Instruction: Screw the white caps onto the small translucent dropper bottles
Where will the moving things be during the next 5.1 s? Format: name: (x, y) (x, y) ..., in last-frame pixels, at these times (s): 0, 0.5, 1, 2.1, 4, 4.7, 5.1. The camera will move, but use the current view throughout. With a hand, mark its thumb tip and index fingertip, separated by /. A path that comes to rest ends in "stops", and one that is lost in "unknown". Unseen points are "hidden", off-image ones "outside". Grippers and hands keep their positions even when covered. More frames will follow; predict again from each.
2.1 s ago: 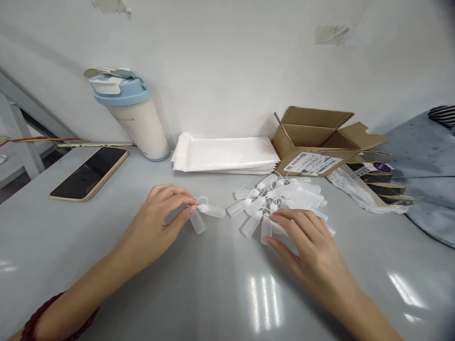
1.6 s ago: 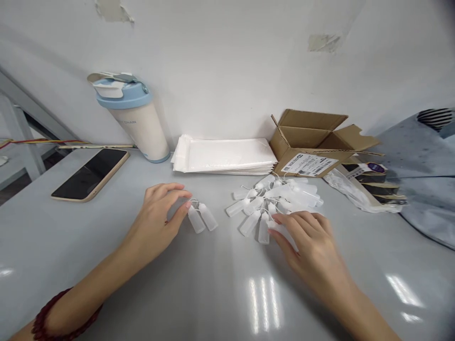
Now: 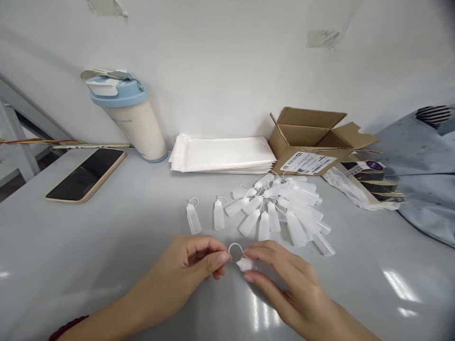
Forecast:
small translucent dropper bottle: (253, 266) (253, 267) (252, 267) (251, 254) (249, 266) (250, 262) (248, 268)
left hand: (230, 253)/(228, 273) (231, 252)/(230, 273) (230, 251)/(229, 271) (220, 240)/(223, 251) (212, 257)/(225, 269) (220, 252)/(226, 262) (220, 253)/(222, 263)
right hand: (253, 272)/(242, 257) (252, 273)/(241, 259) (250, 275)/(240, 264) (248, 258)/(236, 254) (245, 275)/(236, 277) (246, 269)/(235, 265) (241, 279)/(232, 273)

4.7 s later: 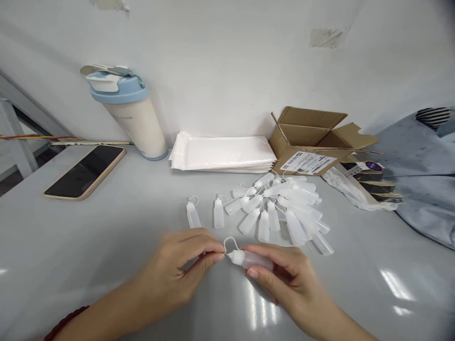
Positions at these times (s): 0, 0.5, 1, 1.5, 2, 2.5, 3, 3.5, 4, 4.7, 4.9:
small translucent dropper bottle: (250, 260) (249, 266) (210, 224) (206, 220) stops
small translucent dropper bottle: (274, 218) (274, 218) (274, 218) (274, 218) (273, 217) (270, 244) (255, 269) (254, 273) (249, 270) stops
left hand: (221, 250)/(227, 260) (221, 251)/(222, 261) (195, 204)/(187, 221) (199, 202)/(197, 199) (202, 208)/(199, 204) (208, 221)/(210, 215) (216, 232)/(216, 247) (218, 233)/(210, 256) (221, 244)/(219, 265) (221, 244)/(218, 267) (221, 247)/(215, 272)
right hand: (246, 267)/(235, 263) (241, 277)/(232, 271) (259, 235)/(255, 230) (263, 235)/(258, 241) (262, 231)/(272, 248) (266, 249)/(266, 260) (256, 268)/(258, 279) (258, 274)/(259, 286) (253, 272)/(255, 284) (251, 272)/(254, 286) (251, 269)/(256, 285)

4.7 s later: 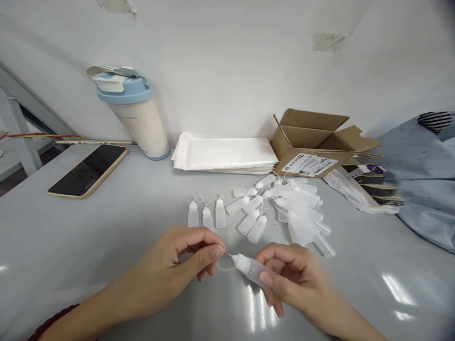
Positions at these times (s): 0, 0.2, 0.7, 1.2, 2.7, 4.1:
small translucent dropper bottle: (253, 271) (252, 270) (249, 271) (250, 269) (244, 257) (251, 252)
left hand: (223, 244)/(219, 267) (223, 247)/(216, 272) (222, 251)/(214, 276) (224, 246)/(217, 268) (221, 246)/(215, 270) (210, 235)/(213, 250)
right hand: (253, 272)/(256, 286) (253, 270)/(257, 285) (246, 269)/(250, 287) (248, 270)/(249, 281) (251, 265)/(248, 287) (263, 262)/(251, 250)

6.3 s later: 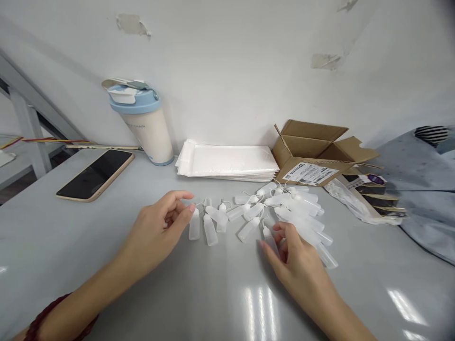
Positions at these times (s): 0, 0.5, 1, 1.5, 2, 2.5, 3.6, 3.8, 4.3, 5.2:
small translucent dropper bottle: (269, 240) (262, 269) (257, 287) (264, 283) (259, 286) (258, 287) (259, 283) (259, 282) (255, 275) (250, 271)
left hand: (195, 204)/(192, 202) (214, 236)/(220, 233) (220, 252)/(229, 259) (223, 257)/(223, 271) (226, 264)/(226, 279) (228, 266)/(227, 281) (229, 275)/(226, 292) (229, 277)/(226, 295) (224, 263)/(223, 279) (222, 259)/(214, 284)
right hand: (265, 241)/(272, 234) (262, 267)/(260, 258) (255, 285)/(245, 279) (257, 272)/(249, 276) (252, 275)/(244, 276) (252, 276)/(244, 282) (247, 277)/(243, 281) (247, 275)/(242, 282) (250, 272)/(246, 291) (250, 272)/(251, 294)

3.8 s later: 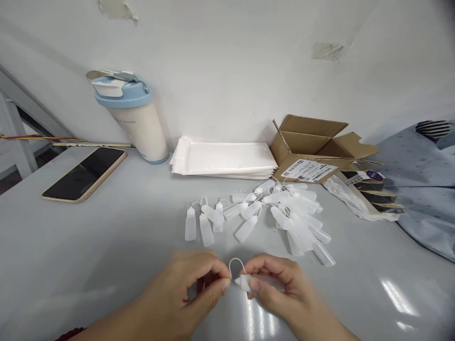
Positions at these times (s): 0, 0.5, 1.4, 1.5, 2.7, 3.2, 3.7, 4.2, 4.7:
small translucent dropper bottle: (257, 284) (252, 277) (248, 272) (248, 272) (249, 271) (248, 274) (212, 245) (210, 228) (210, 228)
small translucent dropper bottle: (246, 228) (246, 228) (246, 228) (246, 228) (246, 228) (246, 228) (246, 228) (256, 239) (263, 256)
left hand: (226, 280)/(223, 299) (220, 266)/(220, 283) (219, 262)/(210, 287) (218, 263)/(210, 288) (218, 267)/(219, 285) (220, 268)/(215, 291) (205, 218)/(200, 235) (190, 202)/(194, 203) (197, 218)/(200, 221)
right hand: (244, 277)/(240, 284) (248, 274)/(243, 294) (248, 275)/(249, 296) (249, 278)/(249, 297) (252, 277)/(240, 274) (249, 275)/(238, 272) (257, 251)/(242, 228) (253, 256)/(241, 250) (255, 252)/(256, 245)

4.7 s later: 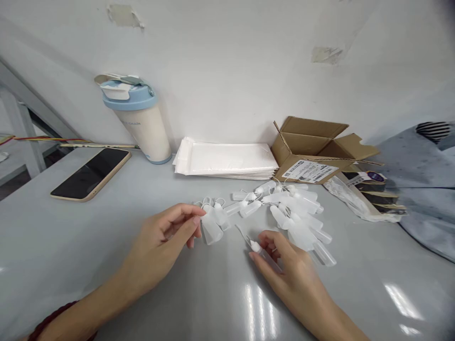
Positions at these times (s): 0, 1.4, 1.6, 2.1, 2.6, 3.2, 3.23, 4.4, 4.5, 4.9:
small translucent dropper bottle: (264, 255) (257, 279) (257, 279) (261, 284) (259, 282) (248, 260) stops
left hand: (199, 216)/(202, 220) (230, 261)/(226, 280) (229, 261)/(226, 282) (227, 268)/(223, 287) (228, 262)/(227, 289) (221, 249)/(210, 276) (222, 249)/(210, 277) (221, 250)/(212, 274) (222, 252)/(213, 275) (218, 253)/(208, 275)
right hand: (256, 251)/(257, 244) (248, 283)/(246, 276) (249, 281)/(246, 277) (249, 283)/(241, 277) (248, 287)/(237, 279) (260, 269)/(245, 258) (261, 269)/(245, 257) (259, 271)/(244, 254) (260, 270)/(244, 255) (255, 273)/(241, 256)

